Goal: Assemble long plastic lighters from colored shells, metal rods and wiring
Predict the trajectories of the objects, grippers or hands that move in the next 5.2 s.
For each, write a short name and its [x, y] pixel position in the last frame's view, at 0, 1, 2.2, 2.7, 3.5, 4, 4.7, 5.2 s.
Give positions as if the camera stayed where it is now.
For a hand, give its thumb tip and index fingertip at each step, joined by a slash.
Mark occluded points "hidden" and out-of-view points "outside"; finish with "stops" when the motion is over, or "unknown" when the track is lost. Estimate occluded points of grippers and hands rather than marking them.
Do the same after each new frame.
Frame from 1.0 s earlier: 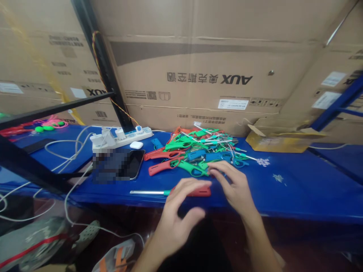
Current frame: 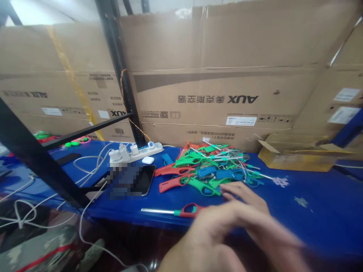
long red lighter with metal rod: [186, 212] [191, 212] [191, 212] [192, 212] [189, 208] [195, 196] [226, 186] [228, 187]
small red-handled screwdriver: [229, 193] [227, 190] [228, 192] [233, 197] [253, 203] stops
red lighter shell: [172, 184] [172, 184] [172, 184] [172, 184] [172, 184] [172, 184] [172, 184] [185, 194]
right hand: [228, 195]/[220, 188] [229, 192]/[221, 181] [231, 191]/[221, 182] [235, 197]/[233, 197] [209, 213]/[207, 196] [210, 203]/[209, 207] [230, 194]/[237, 209] [232, 195]/[241, 212]

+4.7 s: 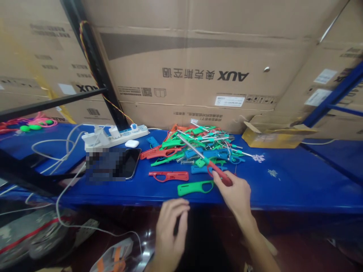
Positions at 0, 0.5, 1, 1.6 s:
long red lighter with metal rod: [211, 165] [213, 166] [215, 166] [260, 149]
left hand: [186, 219]/[194, 216] [189, 189]/[184, 168] stops
right hand: [214, 172]/[220, 184] [216, 173]/[223, 186] [217, 172]/[224, 186] [268, 157]/[268, 156]

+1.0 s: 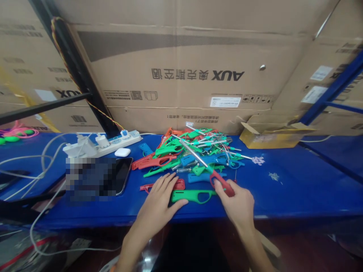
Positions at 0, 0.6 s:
long red lighter with metal rod: [213, 173] [261, 153]
right hand: [216, 181]/[225, 195] [270, 163]/[269, 160]

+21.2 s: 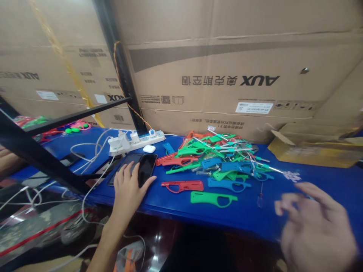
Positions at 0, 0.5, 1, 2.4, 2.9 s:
left hand: [151, 175]/[137, 164] [145, 180]/[131, 171] [142, 189]/[127, 187] [153, 175]/[133, 168] [153, 175]/[134, 168]

